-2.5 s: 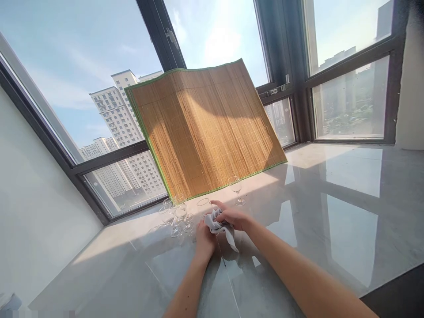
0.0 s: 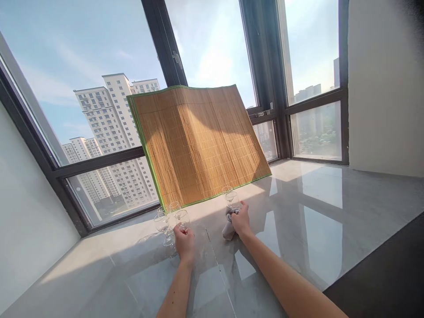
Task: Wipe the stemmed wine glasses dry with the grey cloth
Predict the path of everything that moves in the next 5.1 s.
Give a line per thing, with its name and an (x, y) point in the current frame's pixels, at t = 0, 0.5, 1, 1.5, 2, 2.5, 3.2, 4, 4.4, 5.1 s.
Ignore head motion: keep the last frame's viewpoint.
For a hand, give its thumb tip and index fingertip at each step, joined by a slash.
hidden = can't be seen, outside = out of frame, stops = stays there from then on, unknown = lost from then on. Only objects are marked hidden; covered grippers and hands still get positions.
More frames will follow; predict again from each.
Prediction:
grey cloth: (230, 223) (229, 222) (221, 217) (212, 221) (224, 208) (223, 214) (220, 231) (221, 229) (225, 230) (239, 227)
clear stemmed wine glass: (182, 220) (183, 220) (194, 218) (207, 220) (213, 218) (209, 216) (214, 217) (217, 210) (220, 210) (237, 211)
clear stemmed wine glass: (162, 225) (162, 225) (162, 225) (162, 225) (162, 225) (162, 225) (162, 225) (162, 225) (164, 225) (199, 220)
left hand: (187, 230)/(181, 224) (188, 230)/(184, 224) (196, 224)/(191, 218) (204, 230)/(202, 223) (207, 230)/(208, 223) (208, 225)/(207, 233) (214, 232)/(219, 227) (169, 229)/(154, 226) (171, 230)/(161, 229) (200, 229)/(197, 221)
right hand: (233, 216)/(240, 201) (233, 215)/(241, 200) (224, 213)/(228, 197) (218, 225)/(211, 205) (230, 212)/(224, 196) (226, 217)/(221, 201) (219, 224)/(217, 206) (219, 225)/(220, 201) (222, 224)/(221, 205) (240, 222)/(242, 202)

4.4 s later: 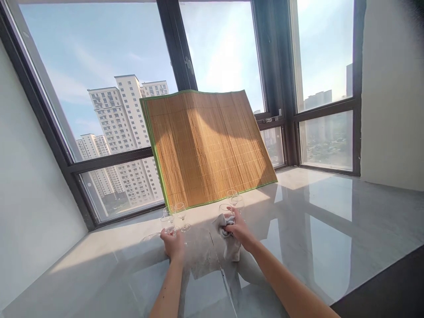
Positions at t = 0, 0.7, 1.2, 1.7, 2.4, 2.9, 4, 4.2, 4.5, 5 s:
grey cloth: (229, 234) (243, 233) (244, 233) (243, 232) (246, 232) (246, 233) (232, 241) (245, 234) (234, 246) (248, 232)
clear stemmed wine glass: (225, 214) (242, 216) (245, 215) (244, 215) stops
clear stemmed wine glass: (168, 225) (204, 222) (207, 226) (208, 224) (208, 223) (212, 223) (229, 239) (232, 236) (228, 228) (234, 233)
left hand: (175, 231)/(166, 229) (204, 231)/(202, 223) (208, 234)/(206, 226) (209, 232)/(207, 225) (210, 232)/(209, 225) (212, 233)/(211, 225) (217, 238)/(226, 238) (220, 234)/(225, 231) (225, 234)/(229, 231) (224, 237)/(229, 239)
right hand: (227, 229)/(226, 209) (245, 228)/(247, 208) (248, 227)/(254, 206) (248, 230)/(251, 212) (252, 230)/(254, 214) (251, 232)/(251, 216) (242, 246)/(232, 231) (249, 239)/(242, 221) (240, 245)/(236, 222) (252, 235)/(253, 219)

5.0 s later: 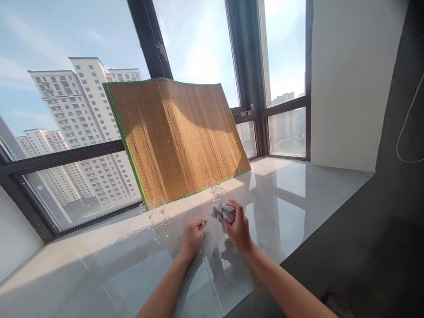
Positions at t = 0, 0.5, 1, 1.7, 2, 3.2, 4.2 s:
grey cloth: (224, 215) (221, 222) (222, 222) (219, 227) (221, 224) stops
clear stemmed wine glass: (213, 218) (214, 222) (191, 210) (188, 212) (189, 211) (199, 199) (199, 199)
left hand: (204, 224)/(209, 225) (199, 225)/(206, 218) (193, 219)/(196, 219) (195, 231)/(190, 231) (196, 234)/(192, 234) (173, 222)/(171, 218) (171, 223)/(167, 223)
right hand: (227, 217)/(228, 202) (224, 223)/(220, 207) (224, 221)/(222, 208) (226, 223)/(222, 211) (227, 222)/(224, 208) (226, 234)/(213, 216) (228, 233)/(216, 215)

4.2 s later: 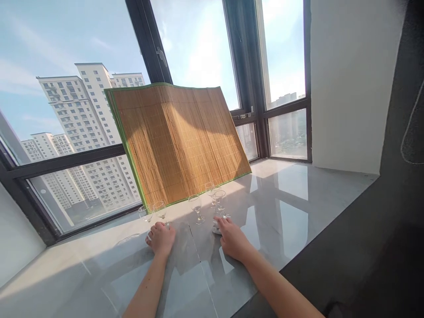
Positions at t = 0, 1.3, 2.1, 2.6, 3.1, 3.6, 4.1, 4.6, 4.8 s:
grey cloth: (218, 226) (220, 227) (219, 224) (222, 219) (221, 223) (223, 216) (218, 222) stops
clear stemmed wine glass: (160, 212) (194, 213) (206, 219) (211, 224) (211, 220) (213, 221) (210, 218) (197, 213) (197, 212)
left hand: (169, 226)/(165, 227) (192, 222)/(193, 226) (196, 228)/(197, 231) (200, 227)/(204, 228) (202, 224)/(202, 227) (204, 227)/(201, 233) (204, 225)/(200, 233) (203, 226)/(202, 230) (203, 226)/(203, 228)
right hand: (226, 238)/(214, 219) (225, 233)/(216, 215) (225, 232)/(217, 214) (227, 226)/(220, 212) (225, 229)/(223, 210) (228, 222)/(227, 207) (224, 229)/(220, 209) stops

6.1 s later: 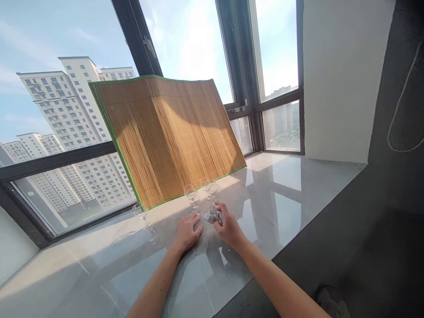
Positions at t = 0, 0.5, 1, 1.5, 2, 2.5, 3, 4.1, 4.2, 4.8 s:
grey cloth: (213, 216) (213, 216) (213, 219) (214, 218) (213, 217) (220, 209) (214, 218) (218, 214) (217, 216) (216, 218)
clear stemmed wine glass: (138, 212) (138, 212) (138, 212) (139, 214) (147, 214) (171, 212) (202, 212) (206, 217) (205, 218) (208, 219)
left hand: (202, 226)/(203, 217) (201, 226)/(201, 223) (177, 218)/(178, 216) (148, 221)/(138, 220) (158, 218)/(158, 218) (184, 218)/(183, 222) (196, 222)/(197, 220) (194, 224)/(198, 225) (194, 224)/(198, 223) (195, 226)/(201, 221)
right hand: (219, 222)/(215, 206) (219, 223)/(214, 206) (219, 223)/(214, 207) (219, 225)/(214, 208) (219, 222)/(214, 206) (225, 213)/(227, 197) (219, 223)/(215, 204) stops

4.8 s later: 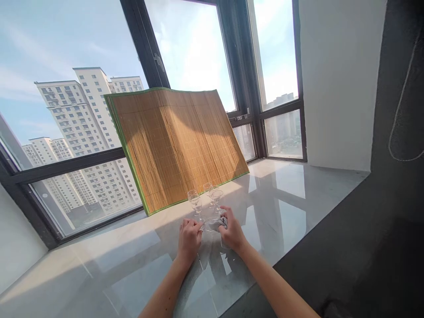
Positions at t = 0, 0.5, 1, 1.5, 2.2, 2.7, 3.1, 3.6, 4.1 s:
grey cloth: (220, 222) (223, 217) (220, 221) (225, 223) (220, 237) (227, 216) (231, 215) stops
clear stemmed wine glass: (212, 223) (212, 220) (212, 222) (212, 222) (187, 215) (197, 216) (203, 214) (204, 209) (204, 210)
left hand: (199, 229)/(205, 225) (202, 228)/(205, 226) (201, 229)/(205, 225) (205, 230)/(206, 232) (203, 222)/(203, 226) (207, 227)/(206, 231) (208, 233)/(208, 226) (211, 235)/(213, 235) (213, 236)/(215, 234)
right hand: (224, 227)/(220, 208) (225, 223)/(226, 203) (224, 224)/(222, 207) (226, 216)/(229, 204) (218, 232)/(216, 215) (228, 217)/(229, 203) (232, 216)/(234, 203) stops

